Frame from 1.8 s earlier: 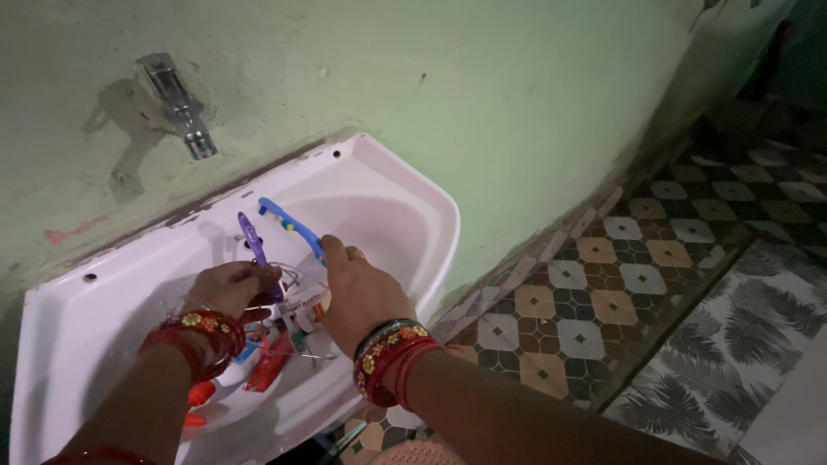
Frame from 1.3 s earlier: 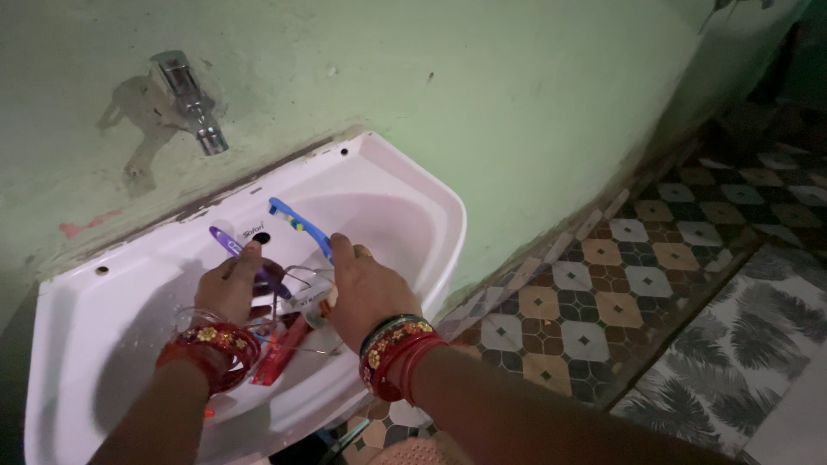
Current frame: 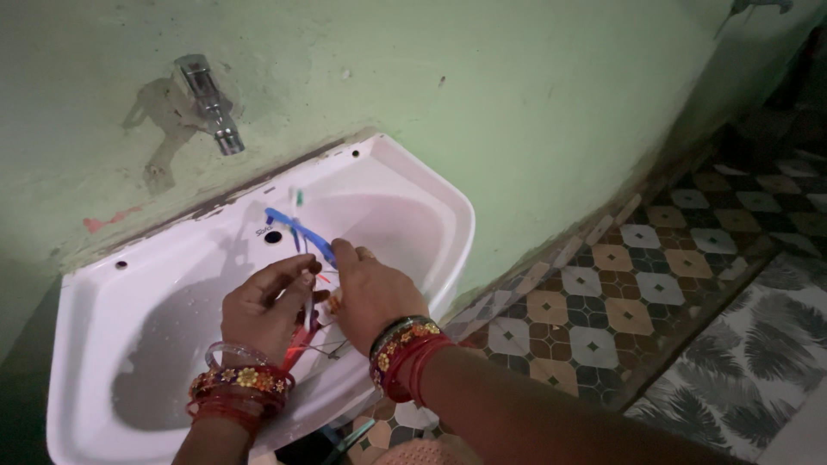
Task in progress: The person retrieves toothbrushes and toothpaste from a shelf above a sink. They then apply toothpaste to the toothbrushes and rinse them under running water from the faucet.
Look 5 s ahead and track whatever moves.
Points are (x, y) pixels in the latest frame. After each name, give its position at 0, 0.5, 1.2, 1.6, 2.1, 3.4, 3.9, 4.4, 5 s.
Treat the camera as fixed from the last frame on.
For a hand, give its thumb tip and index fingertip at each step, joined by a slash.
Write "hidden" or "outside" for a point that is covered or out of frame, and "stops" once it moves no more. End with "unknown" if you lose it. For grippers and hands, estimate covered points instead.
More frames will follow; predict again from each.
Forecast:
purple and white toothbrush: (304, 265) (295, 251) (262, 275) (275, 269) (283, 281) (252, 297) (239, 300) (215, 314) (200, 322)
blue toothbrush: (314, 239) (302, 260) (290, 277) (295, 273) (299, 259) (258, 295) (252, 300) (240, 331) (223, 320)
blue and yellow toothbrush: hidden hidden (287, 269) (295, 264) (280, 254) (264, 290) (251, 291) (230, 301) (219, 308)
left hand: (303, 275)/(309, 259) (306, 285)/(291, 257) (291, 287)/(284, 278) (294, 286)/(292, 278) (304, 298)/(311, 295) (266, 288)/(282, 294) (258, 291)/(270, 297) (237, 305)/(237, 303) (227, 309)/(226, 303)
right hand: (349, 296)/(345, 251) (340, 298)/(340, 272) (344, 308)/(318, 262) (335, 305)/(325, 271) (332, 299)/(328, 274) (295, 329)/(278, 294) (288, 332)/(285, 290) (293, 340)/(290, 324) (294, 347)/(286, 320)

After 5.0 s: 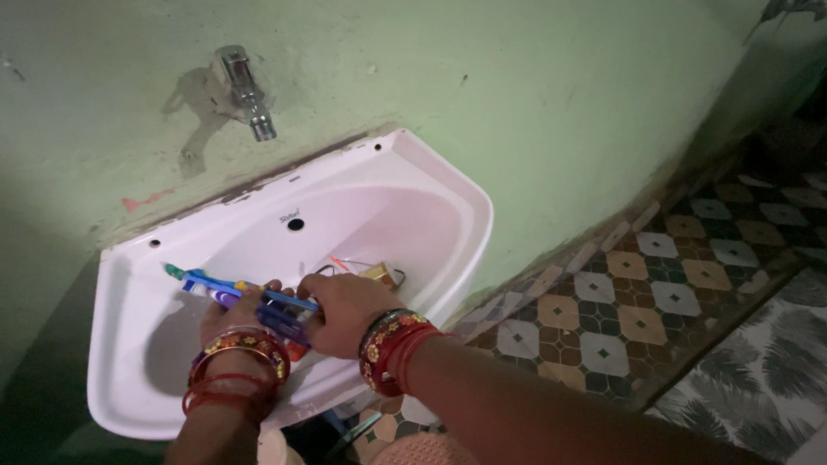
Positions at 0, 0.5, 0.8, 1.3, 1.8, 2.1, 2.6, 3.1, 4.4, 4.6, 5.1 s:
purple and white toothbrush: (226, 300) (211, 307) (210, 310) (228, 300) (230, 295) (217, 302) (223, 296) (235, 286) (252, 287) (242, 289) (245, 283)
blue toothbrush: (248, 298) (239, 308) (239, 308) (239, 290) (233, 282) (232, 295) (233, 285) (240, 272) (253, 274) (245, 272) (249, 265)
blue and yellow toothbrush: (246, 287) (231, 292) (227, 295) (276, 294) (261, 282) (263, 280) (263, 274) (260, 270) (267, 273) (258, 278) (262, 270)
left hand: (252, 289)/(250, 284) (235, 297)/(228, 291) (241, 293)/(231, 294) (257, 276)/(258, 282) (250, 280)/(253, 279) (235, 288)/(241, 284) (243, 278)/(249, 279) (253, 274)/(256, 274) (260, 273)/(274, 278) (258, 273)/(266, 282) (270, 284)/(274, 287)
right hand: (315, 326)/(308, 300) (316, 344)/(307, 316) (318, 341)/(306, 306) (316, 317)/(300, 283) (318, 304)/(309, 288) (319, 308)/(317, 295) (312, 302)/(308, 293) (296, 317)/(304, 303) (304, 322)/(302, 303) (300, 334)/(294, 313) (302, 337)/(302, 319)

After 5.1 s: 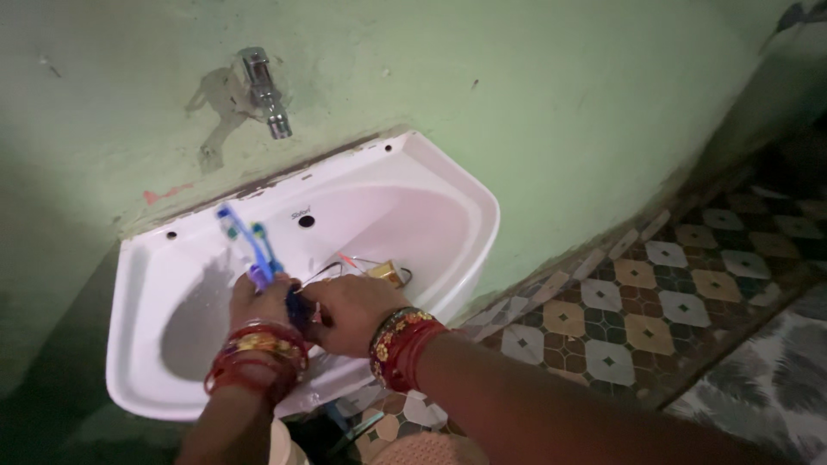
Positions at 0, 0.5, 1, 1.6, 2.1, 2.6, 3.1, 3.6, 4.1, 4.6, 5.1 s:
purple and white toothbrush: (257, 275) (264, 269) (269, 263) (268, 261) (268, 258) (270, 258) (276, 257) stops
blue toothbrush: (261, 258) (274, 257) (282, 252) (280, 248) (281, 245) (283, 246) (289, 247) stops
blue and yellow toothbrush: (274, 264) (286, 267) (291, 264) (289, 261) (290, 259) (292, 256) (297, 257) stops
right hand: (310, 328)/(311, 312) (316, 320)/(309, 311) (318, 312)/(305, 303) stops

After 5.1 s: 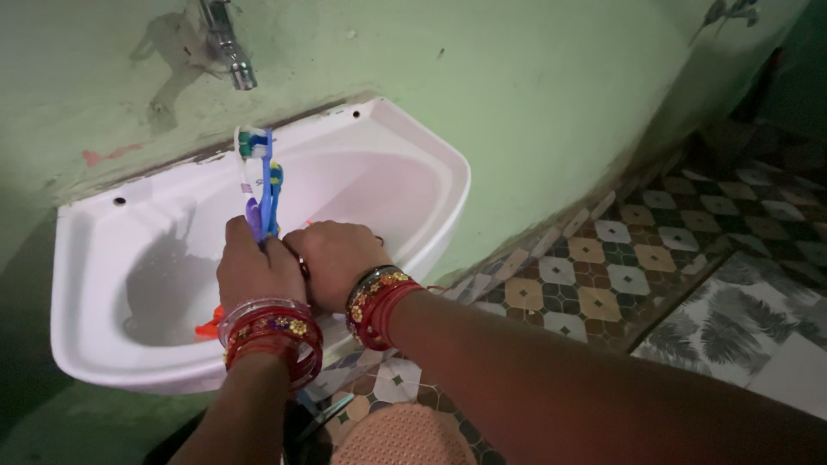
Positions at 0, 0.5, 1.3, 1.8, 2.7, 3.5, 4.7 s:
purple and white toothbrush: (253, 213) (272, 226) (239, 413) outside outside outside outside
blue toothbrush: (266, 201) (291, 221) (233, 366) outside outside outside outside
blue and yellow toothbrush: (274, 213) (299, 230) (291, 421) outside hidden hidden hidden
left hand: (267, 237)/(262, 234) (269, 237)/(263, 238) (190, 284)/(145, 261) outside outside outside outside
right hand: (298, 268)/(297, 259) (299, 268)/(294, 259) (299, 325)/(286, 299) outside outside outside outside

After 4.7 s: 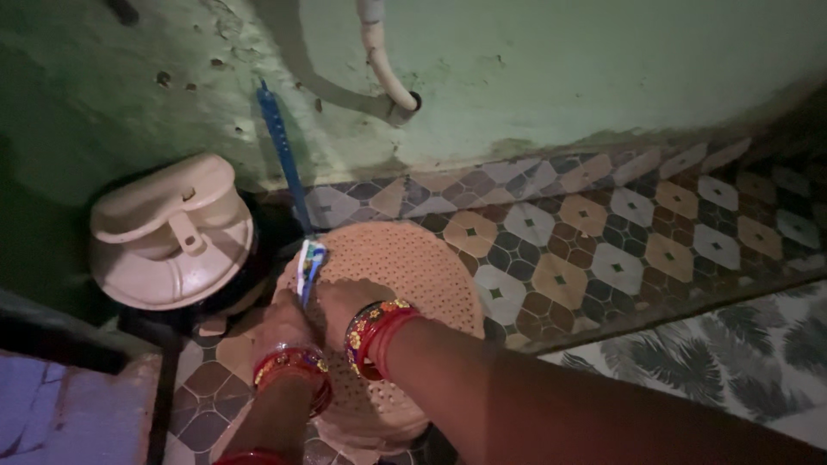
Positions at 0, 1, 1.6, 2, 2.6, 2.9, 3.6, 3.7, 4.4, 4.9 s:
purple and white toothbrush: (301, 287) (382, 278) (383, 316) stops
blue toothbrush: (309, 285) (349, 274) (356, 311) stops
blue and yellow toothbrush: hidden (316, 302) (321, 325) stops
left hand: (305, 309)/(293, 304) (331, 322)/(305, 303) (281, 211)/(272, 170) (151, 42)/outside unknown
right hand: (328, 334)/(321, 305) (343, 323)/(342, 295) (301, 221)/(280, 197) (183, 14)/outside unknown

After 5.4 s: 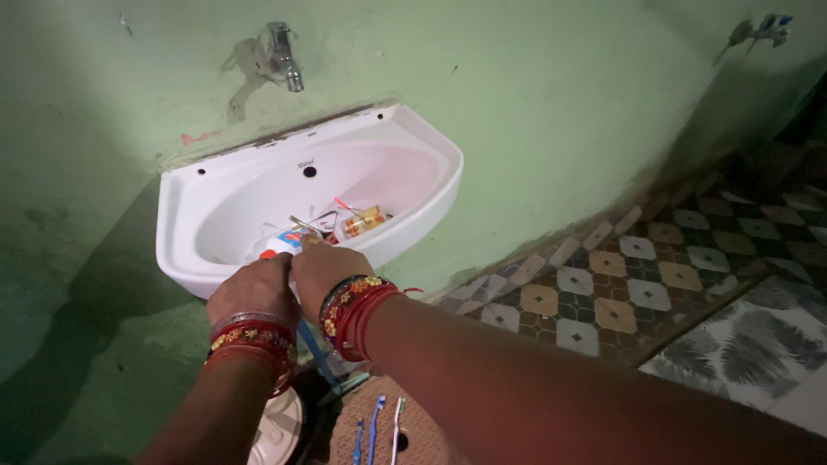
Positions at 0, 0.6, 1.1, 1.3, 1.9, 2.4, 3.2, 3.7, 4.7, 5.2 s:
left hand: (282, 284)/(287, 267) (287, 284)/(288, 270) (294, 290)/(286, 269) (294, 288)/(287, 274) (288, 279)/(283, 269) (275, 248)/(270, 240) (280, 251)/(271, 256) (288, 270)/(272, 268) (331, 268)/(330, 255) (335, 265)/(336, 265)
right hand: (314, 285)/(310, 276) (311, 279)/(309, 270) (307, 278)/(306, 270) (308, 277)/(306, 269) (308, 277)/(306, 269) (310, 260)/(306, 262) (350, 225)/(344, 227) (352, 229)/(355, 228) (351, 226)/(352, 226) (342, 226)/(355, 227)

